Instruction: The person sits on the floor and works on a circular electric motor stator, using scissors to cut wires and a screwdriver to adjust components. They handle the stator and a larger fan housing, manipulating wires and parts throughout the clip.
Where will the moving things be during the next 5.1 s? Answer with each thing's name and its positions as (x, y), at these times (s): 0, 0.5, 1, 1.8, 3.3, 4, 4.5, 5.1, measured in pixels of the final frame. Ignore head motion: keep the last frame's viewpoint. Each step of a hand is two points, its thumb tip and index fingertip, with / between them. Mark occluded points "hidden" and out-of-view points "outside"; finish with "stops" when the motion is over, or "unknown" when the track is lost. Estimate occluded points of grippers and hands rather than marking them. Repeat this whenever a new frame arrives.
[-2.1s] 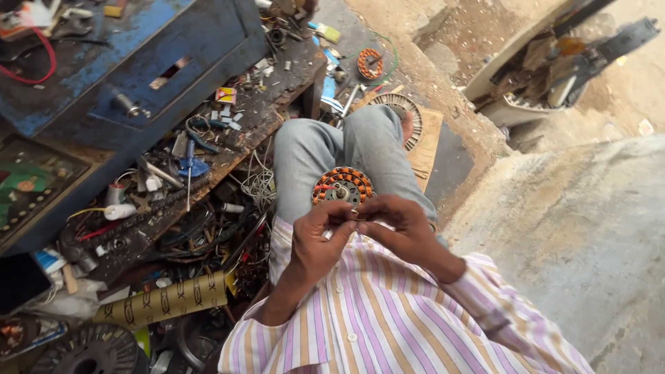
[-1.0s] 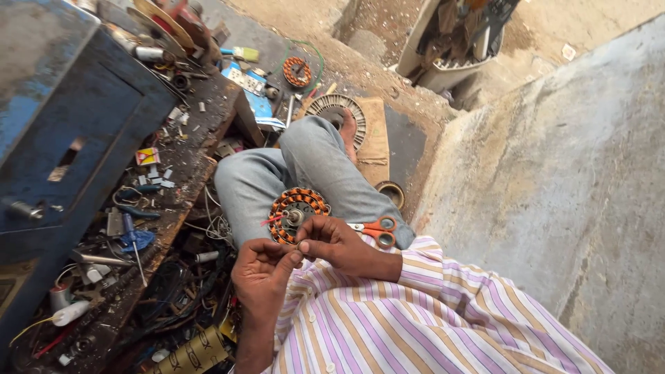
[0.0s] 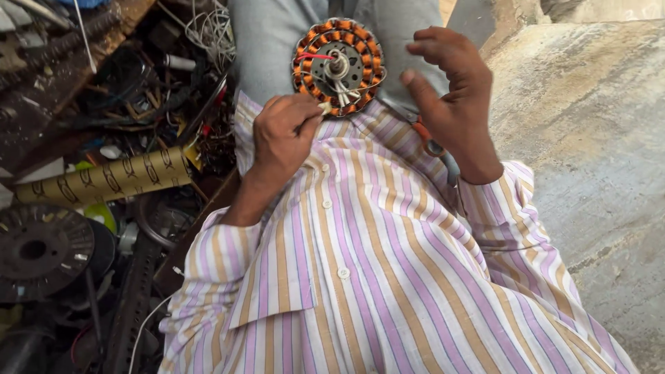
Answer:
copper-wound motor stator with shaft and lead wires: (338, 68) (330, 81) (340, 94) (333, 105) (335, 103) (336, 105) (336, 112) (338, 107)
left hand: (318, 114)/(318, 107) (326, 123)/(328, 117) (337, 126)/(338, 103) (332, 138)/(321, 110) (335, 136)/(320, 99) (299, 126)/(299, 106) (298, 117)/(295, 117) (305, 138)/(308, 125)
right hand: (404, 76)/(411, 51) (363, 114)/(356, 97) (355, 124)/(355, 110) (350, 146)/(345, 128) (362, 134)/(355, 126) (387, 121)/(383, 107) (336, 166)/(329, 149) (332, 147)/(326, 134)

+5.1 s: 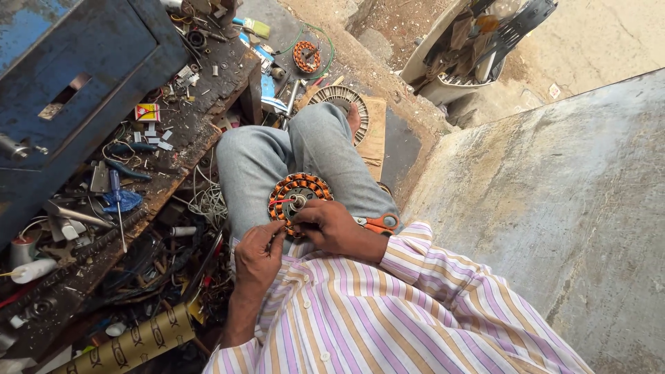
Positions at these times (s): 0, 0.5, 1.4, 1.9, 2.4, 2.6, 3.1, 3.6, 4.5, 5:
left hand: (280, 234)/(279, 221) (285, 225)/(284, 218) (285, 233)/(267, 216) (313, 235)/(274, 176) (318, 229)/(275, 179) (320, 231)/(275, 180) (321, 230)/(277, 179) (318, 231)/(275, 183) (308, 224)/(303, 205) (303, 210)/(302, 202)
right hand: (301, 233)/(294, 224) (300, 223)/(298, 215) (301, 219)/(300, 211) (303, 216)/(303, 207) (312, 208)/(308, 202) (308, 207)/(305, 201) (308, 218)/(301, 209) (316, 224)/(302, 209) (329, 208)/(321, 198) (315, 208)/(315, 198)

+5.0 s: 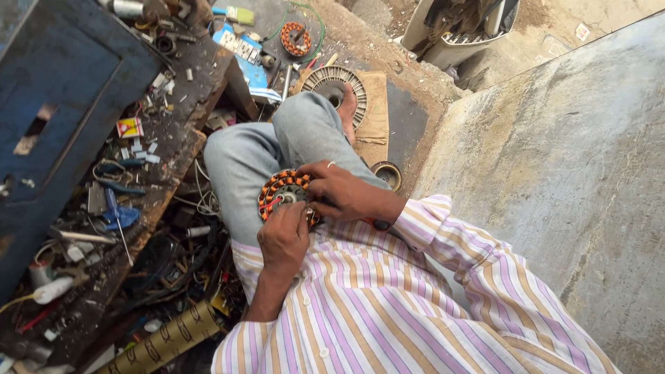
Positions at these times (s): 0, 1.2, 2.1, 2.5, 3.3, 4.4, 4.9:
left hand: (304, 211)/(302, 203) (287, 210)/(287, 217) (286, 204)/(287, 213) (284, 203)/(285, 212) (288, 207)/(284, 210) (277, 213)/(284, 220) (289, 211)/(288, 221)
right hand: (314, 209)/(313, 198) (312, 209)/(307, 197) (310, 211)/(305, 202) (309, 207)/(303, 196) (304, 210)/(296, 201) (304, 212)/(297, 206) (308, 217)/(300, 208)

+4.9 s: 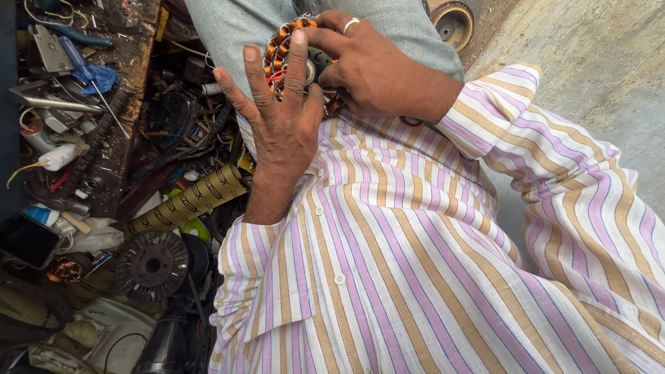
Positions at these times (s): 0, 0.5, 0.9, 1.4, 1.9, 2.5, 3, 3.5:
copper-wound motor stator with shaft and lead wires: (306, 69) (307, 70) (310, 59) (307, 74) (305, 80) (271, 85) (173, 144) (96, 189)
orange-handled scissors: (412, 121) (412, 121) (399, 114) (384, 105) (368, 97) (351, 109) (334, 120) (254, 218)
left hand: (311, 88)/(310, 99) (308, 84)/(305, 102) (316, 82)/(309, 96) (294, 107)/(240, 71) (323, 71)/(300, 14) (245, 49)/(243, 11) (36, 148)/(76, 56) outside/(1, 106)
right hand: (335, 97)/(325, 84) (334, 91)/(323, 82) (336, 91)/(325, 84) (334, 97)/(325, 83) (377, 106)/(381, 90) (394, 92)/(392, 77) (333, 133)/(325, 120) (268, 232)/(242, 213)

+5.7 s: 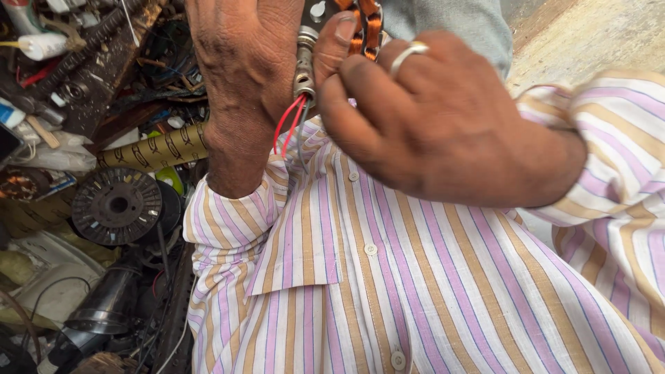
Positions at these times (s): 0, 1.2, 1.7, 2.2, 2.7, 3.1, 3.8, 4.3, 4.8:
copper-wound motor stator with shaft and lead wires: hidden (300, 27) (267, 37) (244, 38) (259, 22) (197, 27) (250, 15) outside outside
orange-handled scissors: hidden (421, 64) (347, 88) hidden hidden hidden (333, 95) stops
right hand: (360, 104)/(333, 63) (453, 97)/(436, 59) (358, 86)/(356, 38) (281, 75)/(285, 33) (310, 60)/(318, 41) (295, 73)/(285, 26) (305, 48)/(302, 12) (293, 52)/(287, 39) (272, 39)/(248, 11)

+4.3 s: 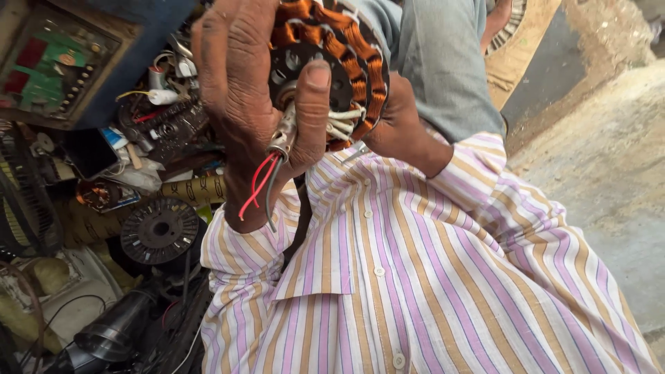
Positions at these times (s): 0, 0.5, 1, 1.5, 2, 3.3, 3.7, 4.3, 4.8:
copper-wound motor stator with shaft and lead wires: (317, 75) (296, 65) (281, 60) (231, 54) (235, 45) (387, 55) (388, 52) (363, 40) (316, 49)
left hand: (303, 73)/(267, 3) (279, 58)/outside (218, 35)/outside (123, 35)/outside (158, 19)/outside (363, 78)/(360, 67) (358, 95)/(352, 79) (380, 122)/(348, 14) (316, 23)/(307, 12)
right hand: (336, 118)/(333, 110) (322, 109)/(310, 91) (322, 108)/(307, 70) (279, 104)/(265, 99) (317, 78)/(304, 56) outside outside outside outside

